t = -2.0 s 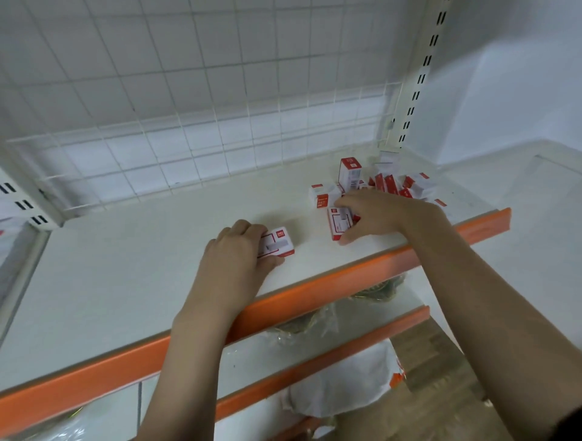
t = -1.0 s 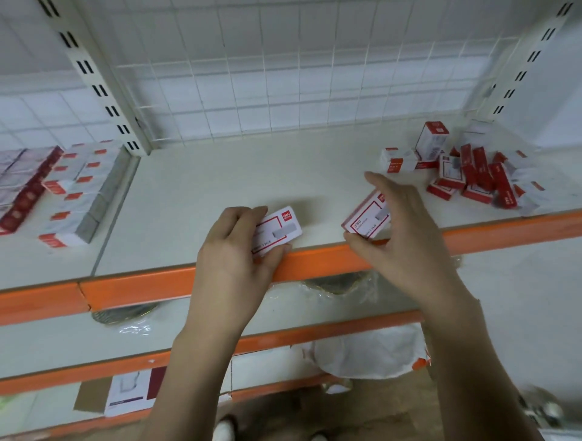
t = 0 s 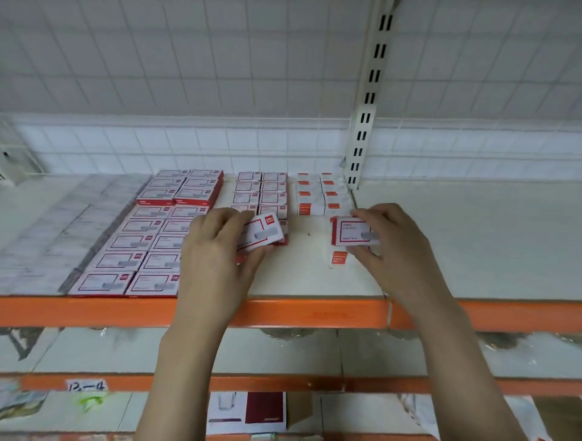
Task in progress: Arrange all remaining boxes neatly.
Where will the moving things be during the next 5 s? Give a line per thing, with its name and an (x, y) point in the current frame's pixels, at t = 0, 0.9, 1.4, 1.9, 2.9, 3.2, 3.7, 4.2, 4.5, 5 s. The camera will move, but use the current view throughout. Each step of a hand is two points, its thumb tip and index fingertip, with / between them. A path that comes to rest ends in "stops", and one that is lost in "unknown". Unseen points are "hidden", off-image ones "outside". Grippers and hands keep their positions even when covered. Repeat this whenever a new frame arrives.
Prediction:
flat red and white staple box: (259, 233) (181, 216) (151, 218) (169, 216) (151, 207) stops
flat red and white staple box: (355, 231) (269, 205) (201, 213) (208, 226) (186, 214) (183, 213) (186, 207) stops
left hand: (262, 246)/(247, 215) (174, 223)/(171, 202) (133, 225)/(133, 199) (155, 216)/(161, 199) (128, 221)/(134, 201) (124, 222)/(129, 201) (117, 229)/(123, 209) (223, 231)/(232, 210) (404, 292)/(408, 257) outside
right hand: (350, 245)/(352, 209) (254, 213)/(259, 182) (178, 222)/(183, 197) (187, 235)/(191, 207) (173, 221)/(174, 203) (164, 222)/(169, 209) (164, 218)/(175, 201) (261, 245)/(273, 218) (445, 312)/(454, 280) outside

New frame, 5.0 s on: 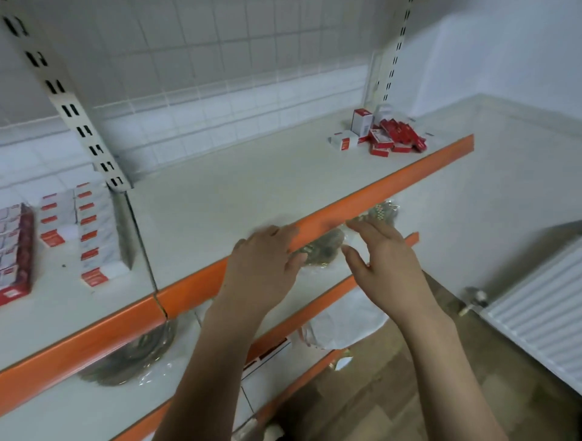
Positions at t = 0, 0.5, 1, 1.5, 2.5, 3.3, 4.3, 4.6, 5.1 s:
white paper clip box with orange label: (344, 140) (344, 140) (351, 139) (352, 132) (334, 158) (191, 185) (79, 244) (49, 289) (33, 279)
thick red and white box: (362, 122) (362, 122) (362, 122) (362, 122) (365, 124) (259, 152) (171, 193) (139, 206) (122, 210)
left hand: (303, 246)/(298, 221) (351, 159)/(341, 140) (355, 143)/(340, 132) (358, 135)/(343, 126) (343, 165)/(327, 147) (205, 195)/(180, 165) (99, 251)/(70, 221) (65, 300)/(32, 277) (45, 295)/(19, 262)
right hand: (347, 249)/(346, 223) (381, 180)/(384, 161) (418, 161)/(418, 143) (385, 122)/(378, 105) (359, 136)/(349, 101) (255, 170)/(239, 133) (165, 217)/(163, 176) (126, 224)/(106, 183) (122, 226)/(108, 192)

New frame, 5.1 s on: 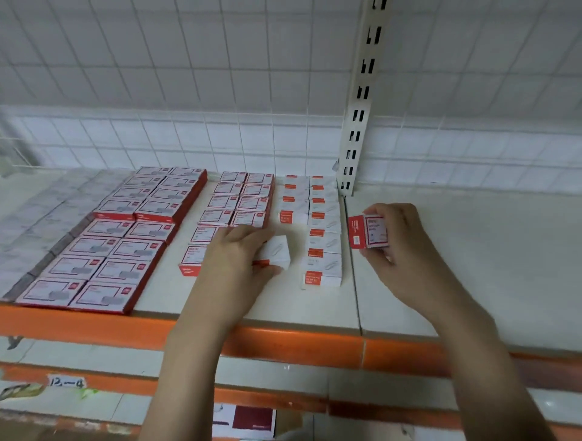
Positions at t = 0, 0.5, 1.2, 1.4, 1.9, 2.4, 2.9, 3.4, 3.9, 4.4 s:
white paper clip box with orange label: (272, 253) (281, 214) (295, 227) (296, 224) (290, 227) stops
thick red and white box: (368, 232) (338, 239) (335, 254) (334, 255) (273, 262) (237, 273) (237, 261) stops
left hand: (274, 272)/(271, 234) (283, 224)/(286, 195) (298, 231)/(304, 199) (298, 227)/(302, 207) (211, 251)/(217, 229) (196, 276)/(199, 244) (193, 270)/(193, 240) (225, 269)/(230, 241) (381, 292)/(385, 257) outside
right hand: (359, 246)/(364, 208) (323, 254)/(332, 217) (318, 264)/(330, 230) (318, 266)/(328, 229) (252, 278)/(264, 235) (240, 282)/(238, 254) (239, 268)/(232, 244) (289, 271)/(298, 243) (482, 316)/(490, 283) outside

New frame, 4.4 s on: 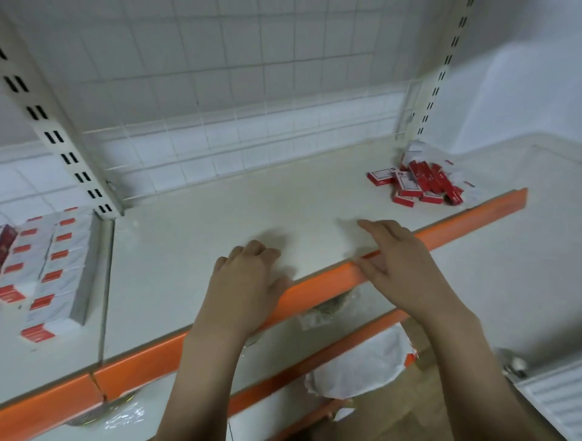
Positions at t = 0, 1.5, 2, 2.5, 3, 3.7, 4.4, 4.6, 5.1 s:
white paper clip box with orange label: (416, 152) (412, 155) (422, 129) (414, 157) (390, 180) (223, 228) (149, 277) (141, 300) (89, 329)
white paper clip box with orange label: (446, 168) (446, 168) (446, 167) (448, 158) (420, 183) (273, 217) (206, 259) (199, 275) (169, 291)
left hand: (290, 267)/(284, 239) (408, 147)/(431, 145) (427, 133)/(426, 117) (415, 164)/(436, 140) (404, 174)/(407, 168) (230, 233)/(230, 209) (151, 295)/(129, 250) (143, 324)/(131, 261) (103, 334)/(89, 293)
right hand: (355, 258)/(357, 219) (475, 180)/(470, 159) (443, 166)/(454, 158) (448, 165)/(460, 159) (418, 192)/(417, 168) (267, 231)/(266, 202) (195, 276)/(191, 243) (189, 293)/(182, 258) (161, 313)/(153, 278)

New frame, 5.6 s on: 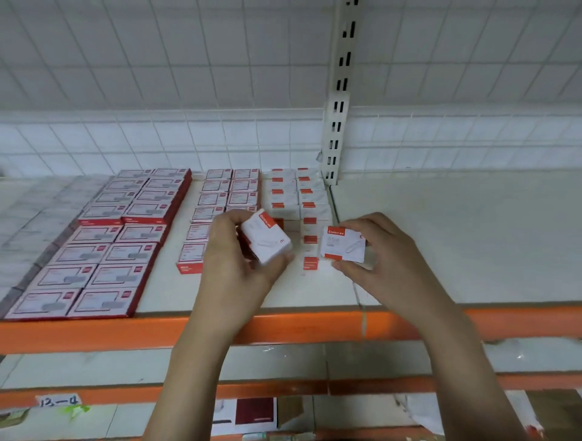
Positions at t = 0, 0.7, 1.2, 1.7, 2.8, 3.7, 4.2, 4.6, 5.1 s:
white paper clip box with orange label: (265, 236) (198, 225) (215, 233) (255, 246) hidden hidden hidden hidden hidden
white paper clip box with orange label: (343, 245) (281, 243) (282, 237) (281, 225) hidden hidden hidden hidden hidden
left hand: (290, 254)/(260, 216) (228, 250)/(206, 200) (223, 248)/(219, 204) (262, 271)/(255, 231) (294, 257)/(302, 234) outside outside outside outside
right hand: (334, 260)/(335, 225) (269, 256)/(273, 222) (274, 244)/(273, 215) (291, 232)/(291, 215) (361, 265)/(362, 243) outside outside outside outside

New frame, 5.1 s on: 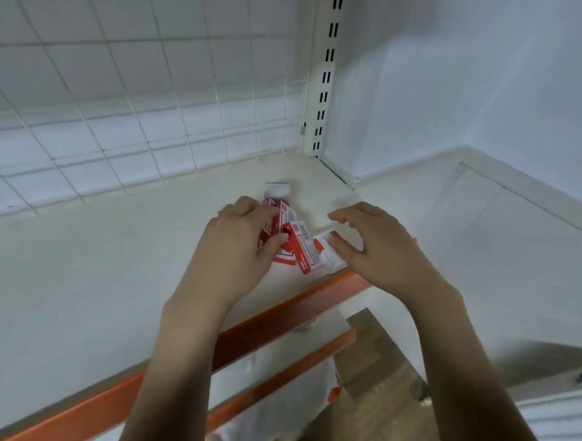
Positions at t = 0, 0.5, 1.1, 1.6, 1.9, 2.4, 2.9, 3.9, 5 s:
flat red and white staple box: (303, 246) (305, 245) (296, 236) (253, 249) (198, 268) outside outside outside hidden
white paper clip box with orange label: (330, 250) (330, 250) (336, 246) (331, 235) (283, 229) (38, 296) outside outside outside
left hand: (282, 236)/(274, 210) (339, 267)/(301, 221) (321, 257)/(298, 211) (277, 273)/(247, 209) (221, 287)/(184, 224) outside outside outside unknown
right hand: (329, 233)/(326, 211) (333, 236)/(322, 213) (341, 260)/(331, 218) (319, 259)/(321, 218) (266, 260)/(272, 209) outside outside outside unknown

